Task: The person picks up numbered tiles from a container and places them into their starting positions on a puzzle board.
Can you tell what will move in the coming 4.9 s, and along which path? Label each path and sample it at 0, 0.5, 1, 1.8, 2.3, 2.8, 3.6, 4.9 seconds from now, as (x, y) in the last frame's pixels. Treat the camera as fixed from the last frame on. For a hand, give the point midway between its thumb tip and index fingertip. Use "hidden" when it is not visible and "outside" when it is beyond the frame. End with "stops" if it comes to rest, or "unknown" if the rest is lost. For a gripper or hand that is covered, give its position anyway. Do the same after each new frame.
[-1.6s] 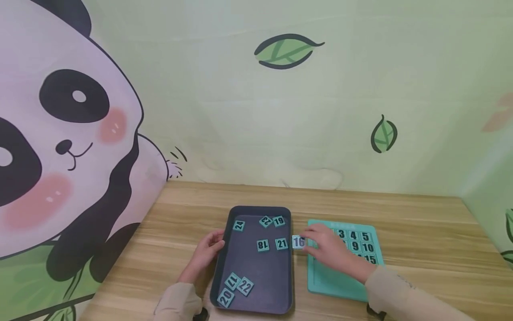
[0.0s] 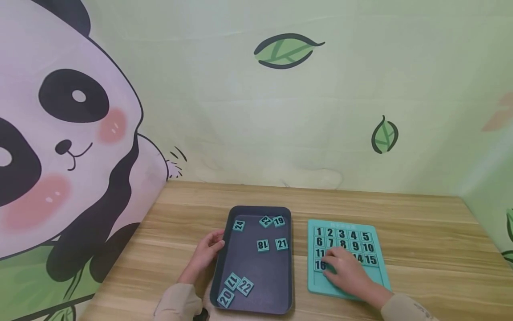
teal number tile 17: (232, 282) (232, 282) (232, 282) (232, 282) (232, 283) (233, 279) (237, 276) (314, 257)
right hand: (313, 258) (302, 246) (288, 243) (240, 273) (228, 272) (233, 266) (235, 266) (307, 248)

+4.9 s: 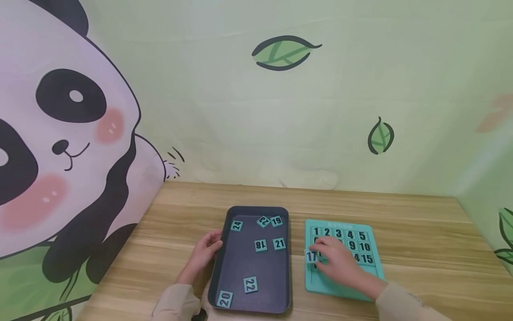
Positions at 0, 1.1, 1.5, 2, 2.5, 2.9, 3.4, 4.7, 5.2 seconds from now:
teal number tile 17: (311, 257) (330, 266) hidden hidden hidden hidden hidden hidden hidden
teal number tile 18: (261, 245) (261, 245) (261, 245) (261, 245) (261, 245) (259, 244) (257, 245) (279, 250) (312, 256)
right hand: (305, 248) (321, 259) (307, 247) (278, 244) (257, 243) (257, 243) (253, 238) (274, 244) (305, 249)

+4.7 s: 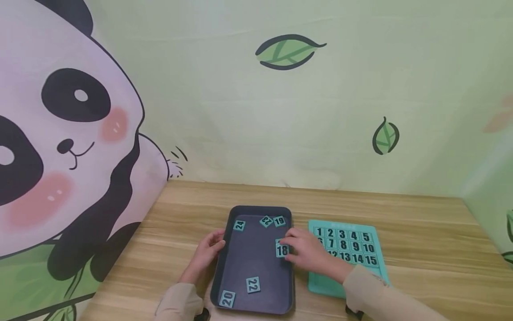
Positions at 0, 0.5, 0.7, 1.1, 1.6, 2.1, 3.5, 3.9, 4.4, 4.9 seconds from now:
teal number tile 18: (282, 251) (315, 256) (328, 259) (342, 265) (346, 269) (346, 268) hidden hidden hidden hidden
right hand: (277, 244) (308, 249) (319, 252) (332, 257) (336, 260) (336, 260) (280, 221) (272, 221) stops

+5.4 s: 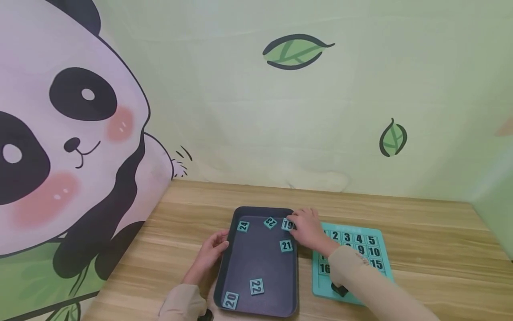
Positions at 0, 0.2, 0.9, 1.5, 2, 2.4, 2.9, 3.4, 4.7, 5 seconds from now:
teal number tile 19: (288, 225) (291, 227) (334, 250) (361, 269) (367, 276) stops
right hand: (283, 219) (287, 221) (326, 242) (350, 259) (355, 266) (354, 267) (331, 256) (294, 255) (234, 285) (230, 288)

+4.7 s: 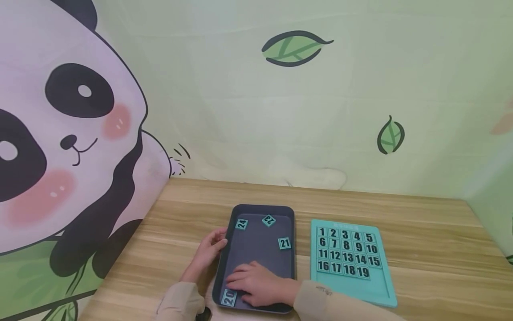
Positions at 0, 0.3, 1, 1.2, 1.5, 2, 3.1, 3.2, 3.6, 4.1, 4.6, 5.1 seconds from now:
teal number tile 20: (228, 298) (229, 300) (239, 292) (246, 287) (261, 281) (291, 269) (366, 260) (371, 262) (379, 271) stops
right hand: (233, 282) (229, 286) (238, 281) (244, 277) (257, 270) (285, 261) (354, 252) (357, 254) (364, 261) (364, 265) (356, 257) (321, 239)

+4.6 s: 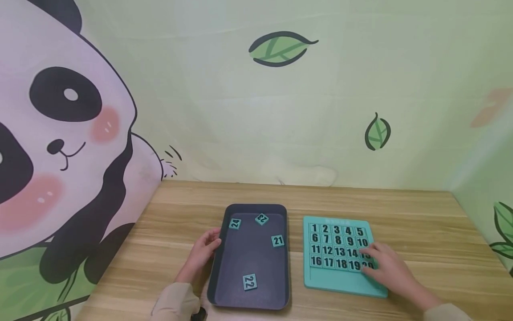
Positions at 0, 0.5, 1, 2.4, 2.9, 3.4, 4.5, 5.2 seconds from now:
teal number tile 21: (277, 241) (277, 241) (277, 241) (277, 240) (295, 244) (317, 263) (317, 274) (317, 274)
right hand: (348, 252) (313, 235) (279, 234) (271, 233) (289, 237) (307, 255) (307, 265) (286, 243)

